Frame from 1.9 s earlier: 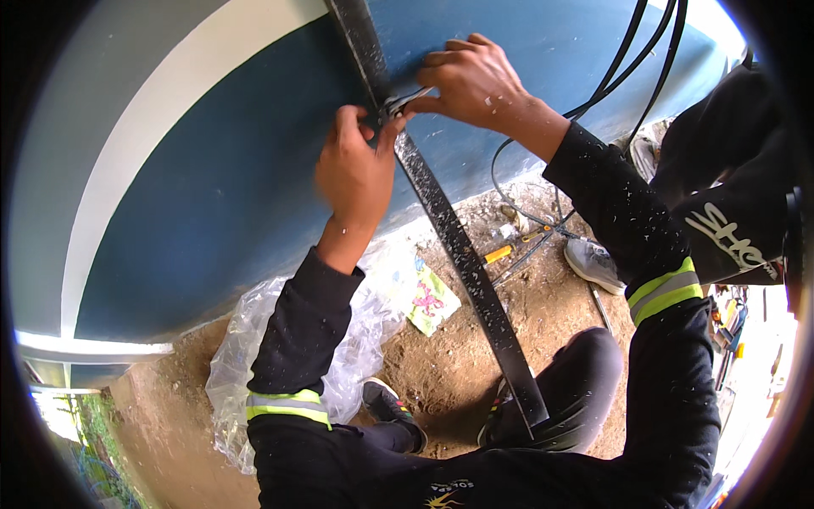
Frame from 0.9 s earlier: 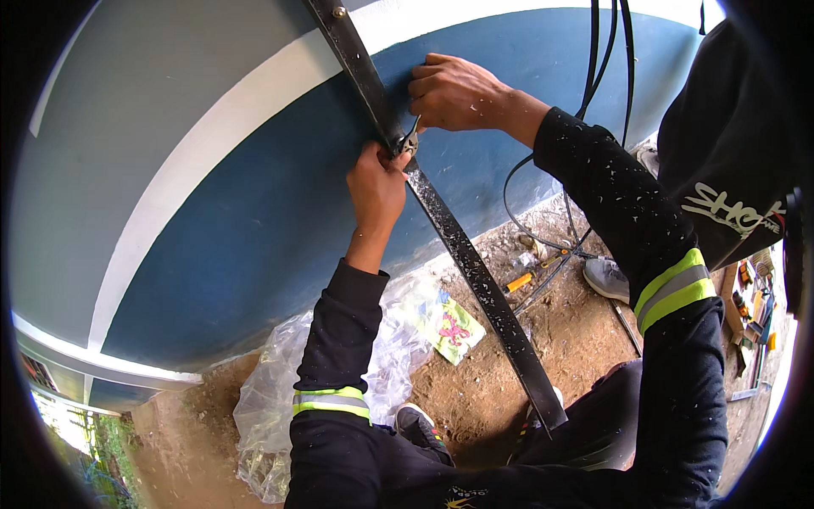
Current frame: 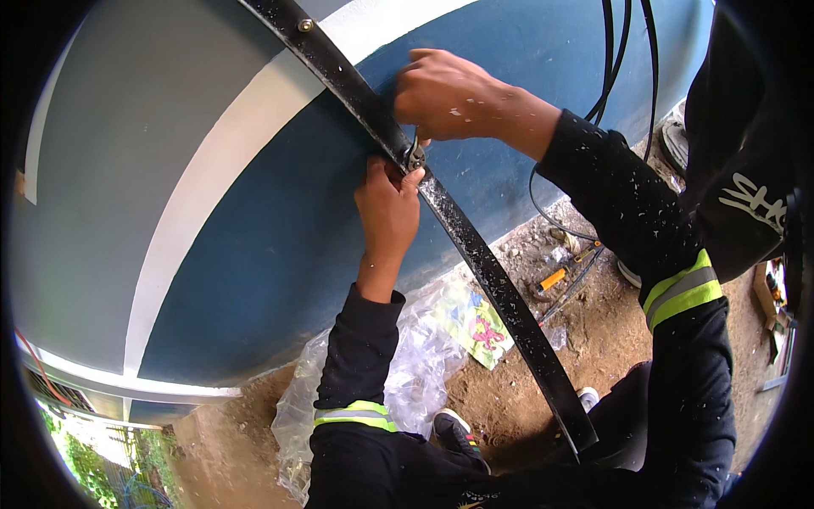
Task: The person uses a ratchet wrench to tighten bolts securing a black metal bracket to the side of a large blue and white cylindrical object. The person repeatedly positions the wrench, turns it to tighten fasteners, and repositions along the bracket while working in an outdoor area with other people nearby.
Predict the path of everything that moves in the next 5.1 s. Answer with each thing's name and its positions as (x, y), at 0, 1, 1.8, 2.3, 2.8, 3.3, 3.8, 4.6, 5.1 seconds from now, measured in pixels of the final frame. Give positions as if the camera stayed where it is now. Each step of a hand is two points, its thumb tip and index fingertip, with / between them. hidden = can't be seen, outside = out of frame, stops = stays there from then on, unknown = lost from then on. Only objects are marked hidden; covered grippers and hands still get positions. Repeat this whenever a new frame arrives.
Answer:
silver ratchet wrench: (416, 140) (425, 142) (433, 145) (405, 152) (430, 164) (411, 150) (428, 162) stops
right hand: (416, 138)/(420, 118) (425, 144)/(436, 124) (431, 154)/(446, 138) (409, 138)/(407, 117) (428, 175)/(439, 167) (408, 133)/(412, 117) (433, 163)/(447, 161) (433, 151)/(453, 144) (436, 155)/(456, 156)

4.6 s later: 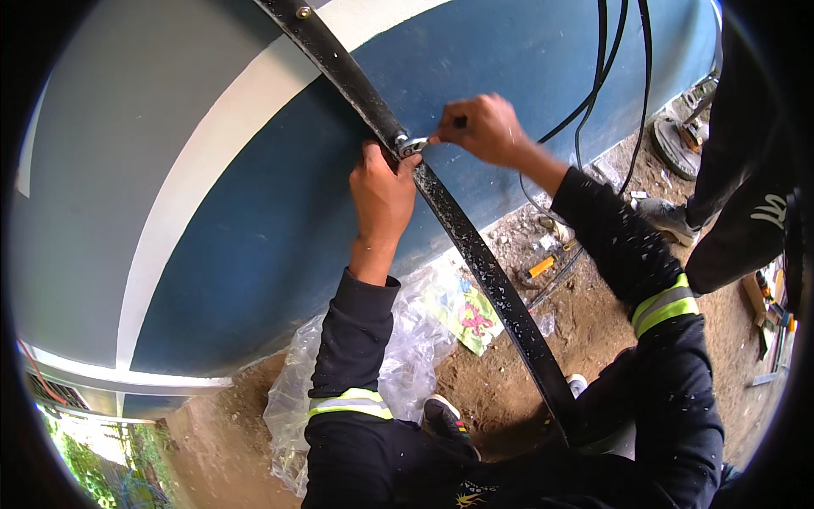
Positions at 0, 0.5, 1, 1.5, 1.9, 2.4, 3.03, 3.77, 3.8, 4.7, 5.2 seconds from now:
silver ratchet wrench: (424, 141) (423, 147) (404, 138) (423, 136) (426, 140) (414, 134) (416, 152) (415, 152) (416, 152) (419, 147) (403, 140)
right hand: (424, 137)/(444, 131) (427, 142)/(447, 143) (406, 124)/(415, 105) (430, 134)/(442, 121) (430, 138)/(448, 130) (424, 127)/(431, 105) (422, 154)/(439, 160) (424, 155)/(446, 151) (423, 153)/(446, 149) (421, 148)/(447, 146) (398, 123)/(399, 107)

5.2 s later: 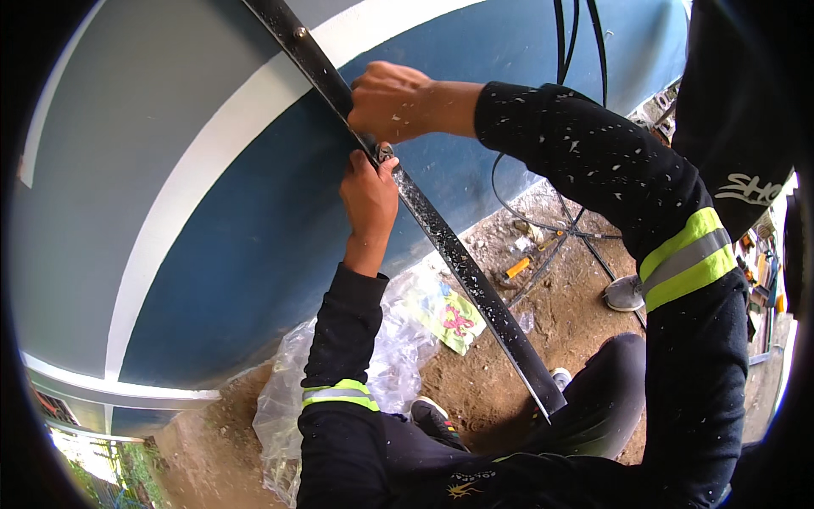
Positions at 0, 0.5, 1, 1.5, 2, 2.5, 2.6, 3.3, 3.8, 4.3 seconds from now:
silver ratchet wrench: (383, 149) (406, 160) (459, 174) (482, 253) (482, 286) (486, 289) (490, 301) (532, 263) (430, 150) (409, 135)
left hand: (394, 155)/(371, 160) (382, 160)/(372, 167) (382, 170)/(371, 169) (371, 147)/(366, 150) (375, 148)/(368, 152) (381, 155)/(380, 161) (399, 203)/(403, 204) (461, 345)/(479, 325) (471, 348)/(499, 330) (473, 341)/(502, 318)
right hand: (378, 134)/(379, 119) (404, 165)/(421, 161) (453, 169)/(464, 178) (487, 265)/(491, 265) (494, 294)/(499, 295) (497, 297)/(501, 297) (504, 314)/(508, 314) (528, 270)/(544, 274) (429, 160)/(455, 134) (408, 139)/(416, 111)

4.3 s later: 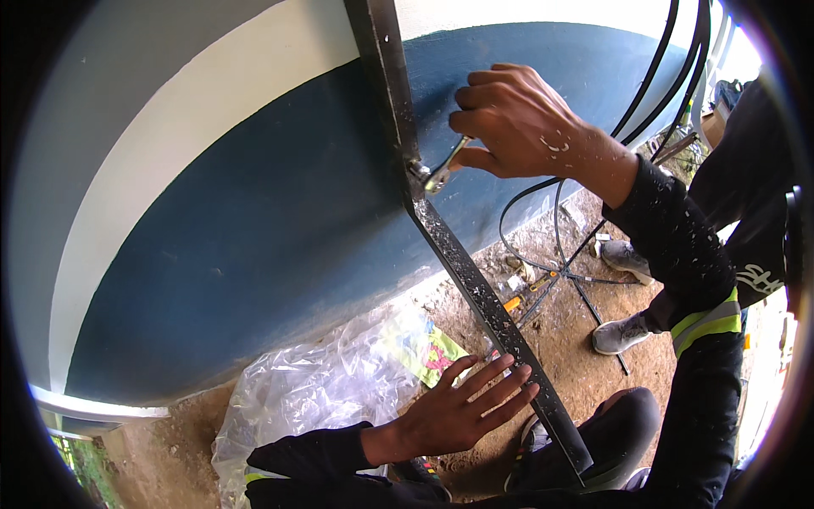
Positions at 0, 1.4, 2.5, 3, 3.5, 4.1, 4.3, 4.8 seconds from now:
silver ratchet wrench: (450, 158) (428, 184) (417, 155) (419, 174) (439, 189) (635, 430) (644, 419) (678, 373)
left hand: (493, 407)/(533, 387) (501, 410)/(529, 381) (496, 409)/(521, 375) (491, 409)/(520, 376) (488, 401)/(517, 369) (405, 147)/(399, 147) (391, 144)/(381, 147) (442, 196)/(426, 183)
right hand: (449, 163)/(465, 129) (434, 188)/(444, 193) (425, 157)/(438, 125) (422, 180)/(441, 171) (449, 200)/(460, 178) (645, 437)/(625, 437) (646, 437)/(627, 443) (665, 381)/(645, 416)

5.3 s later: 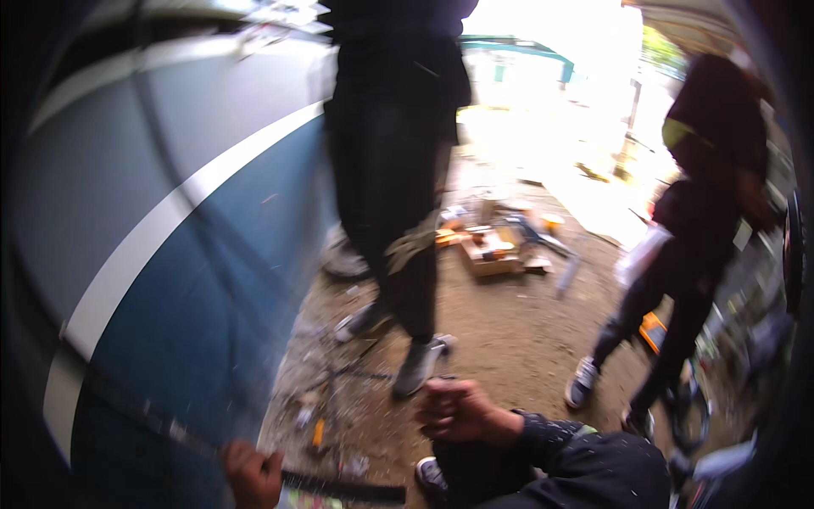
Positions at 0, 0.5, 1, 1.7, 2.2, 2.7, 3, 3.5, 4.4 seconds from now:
silver ratchet wrench: (435, 359) (455, 347) (454, 350) (456, 348) (437, 359) (449, 361) (454, 362) (452, 365) (427, 365)
left hand: (281, 452)/(271, 460) (287, 444)/(274, 453) (193, 442)/(204, 446) (199, 442)/(207, 446) (170, 427)/(165, 437) (149, 413)/(153, 430) (146, 416)/(149, 430) (240, 462)/(222, 462) (280, 467)/(268, 461)
right hand: (432, 378)/(452, 399) (451, 358)/(464, 382) (449, 360)/(464, 383) (452, 359)/(466, 381) (425, 371)/(440, 388) (444, 371)/(458, 392) (448, 375)/(467, 399) (450, 376)/(469, 400) (419, 372)/(420, 387)

